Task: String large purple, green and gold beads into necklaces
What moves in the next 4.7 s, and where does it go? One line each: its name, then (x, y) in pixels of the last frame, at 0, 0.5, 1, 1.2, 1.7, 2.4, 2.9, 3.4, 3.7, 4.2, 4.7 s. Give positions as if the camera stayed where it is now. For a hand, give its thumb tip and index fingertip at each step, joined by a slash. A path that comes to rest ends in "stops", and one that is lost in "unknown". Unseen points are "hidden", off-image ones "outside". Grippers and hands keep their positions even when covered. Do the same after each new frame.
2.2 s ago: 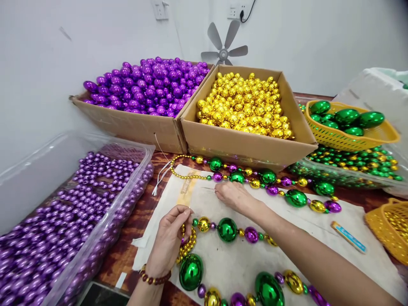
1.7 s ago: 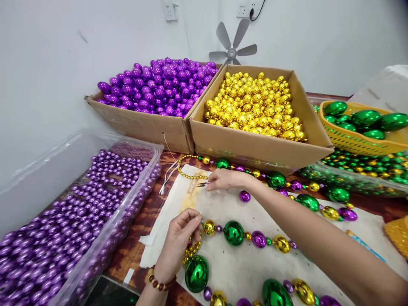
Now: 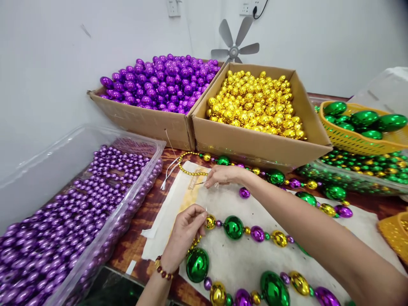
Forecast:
purple, green and gold bead necklace: (252, 259) (266, 266) (280, 272) (270, 271) (259, 263) (261, 263) (259, 260) (259, 260) (257, 261) (257, 260) (261, 264)
pink-handled thread snips: (207, 181) (407, 252) outside (396, 273) stops
right hand: (207, 186)/(212, 188) (390, 244)/(381, 240) (400, 259)/(402, 259) (309, 226)/(300, 226) (212, 190)/(209, 193) (195, 177)/(194, 180) (210, 180)/(209, 184) (209, 195)/(205, 199) (205, 197)/(200, 199) (210, 195)/(207, 197) (211, 197)/(206, 198)

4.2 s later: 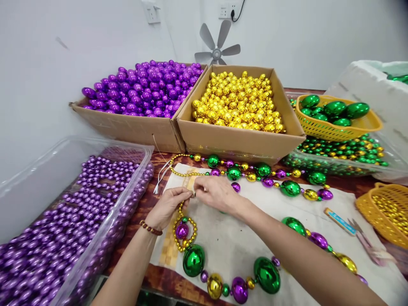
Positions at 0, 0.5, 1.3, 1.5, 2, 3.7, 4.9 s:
purple, green and gold bead necklace: (245, 248) (248, 251) (243, 246) (245, 247) (254, 261) hidden hidden
left hand: (193, 193)/(193, 199) (197, 198)/(197, 201) (186, 188)/(189, 189) (189, 189)/(193, 192) (195, 177)/(195, 179) unknown
right hand: (199, 194)/(197, 196) (200, 196)/(195, 198) (204, 192)/(202, 198) (213, 196)/(215, 202) (235, 194)/(236, 204) unknown

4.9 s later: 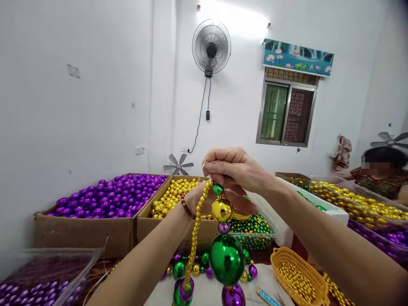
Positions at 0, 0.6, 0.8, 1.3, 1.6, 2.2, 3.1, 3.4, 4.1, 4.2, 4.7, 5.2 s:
purple, green and gold bead necklace: (214, 251) (230, 235) (232, 227) (247, 214) (266, 215) (245, 233) outside outside outside outside outside outside
right hand: (205, 166)/(208, 176) (233, 140)/(235, 147) (239, 128)/(242, 134) (246, 98)/(249, 105) (247, 109)/(250, 114) (243, 147)/(245, 153) (199, 231)/(200, 235) (198, 251)/(195, 257) (210, 301)/(198, 299) (210, 301)/(198, 299) outside outside/(206, 300)

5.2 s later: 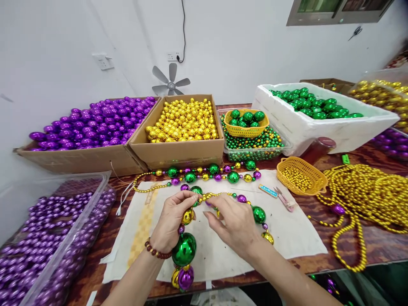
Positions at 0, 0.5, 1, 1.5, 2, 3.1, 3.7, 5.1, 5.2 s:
purple, green and gold bead necklace: (214, 234) (211, 235) (214, 235) (208, 231) (207, 228) (207, 225) (206, 227) (204, 222) (204, 222)
left hand: (198, 197)/(197, 198) (199, 200)/(200, 202) (195, 207)/(195, 208) (193, 209)/(194, 212) (187, 203)/(188, 205) (192, 202)/(189, 204) (189, 199)/(188, 201) (179, 194)/(175, 197) (179, 195)/(176, 197)
right hand: (209, 214)/(208, 208) (202, 208)/(204, 209) (204, 181)/(200, 183) (194, 204)/(193, 209) (202, 205)/(201, 210) (199, 207)/(198, 212) (192, 201)/(189, 204) (207, 198)/(206, 201) (207, 198)/(206, 201)

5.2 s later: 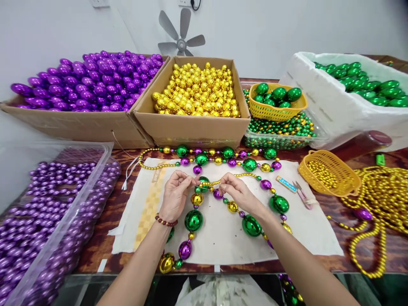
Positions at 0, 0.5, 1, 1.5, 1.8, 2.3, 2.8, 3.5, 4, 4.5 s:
purple, green and gold bead necklace: (220, 212) (217, 219) (214, 218) (213, 218) (213, 217) (213, 216) (216, 212) (215, 207) (212, 211) (220, 216)
pink-handled thread snips: (303, 196) (303, 196) (303, 196) (303, 196) (303, 196) (303, 196) (303, 196) (303, 196) (302, 191) (297, 180)
left hand: (192, 178)/(188, 180) (201, 184)/(200, 181) (198, 185)/(195, 187) (196, 189)/(191, 190) (194, 188)/(192, 189) (194, 185)/(192, 187) (188, 183)/(185, 185) (198, 187)/(195, 186) (197, 177)/(190, 178) (193, 178)/(188, 180)
right hand: (224, 185)/(223, 188) (225, 174)/(223, 176) (199, 173)/(188, 172) (207, 197)/(204, 200) (199, 186)/(193, 188) (203, 183)/(201, 185) (229, 181)/(230, 183) (203, 164)/(202, 166) (305, 196)/(307, 197) (286, 185)/(281, 185)

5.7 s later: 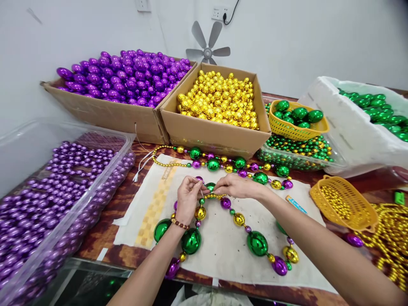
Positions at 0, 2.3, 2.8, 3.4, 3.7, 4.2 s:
purple, green and gold bead necklace: (220, 228) (223, 222) (225, 220) (216, 218) (215, 220) (209, 221)
pink-handled thread snips: (217, 190) (315, 242) stops
blue lighter: (296, 205) (297, 202) (301, 199) (209, 195) (206, 192) (205, 178)
right hand: (216, 192)/(216, 197) (302, 207)/(300, 205) (298, 201)/(297, 197) (206, 199)/(204, 198) (205, 198)/(205, 202) (205, 172)/(210, 186)

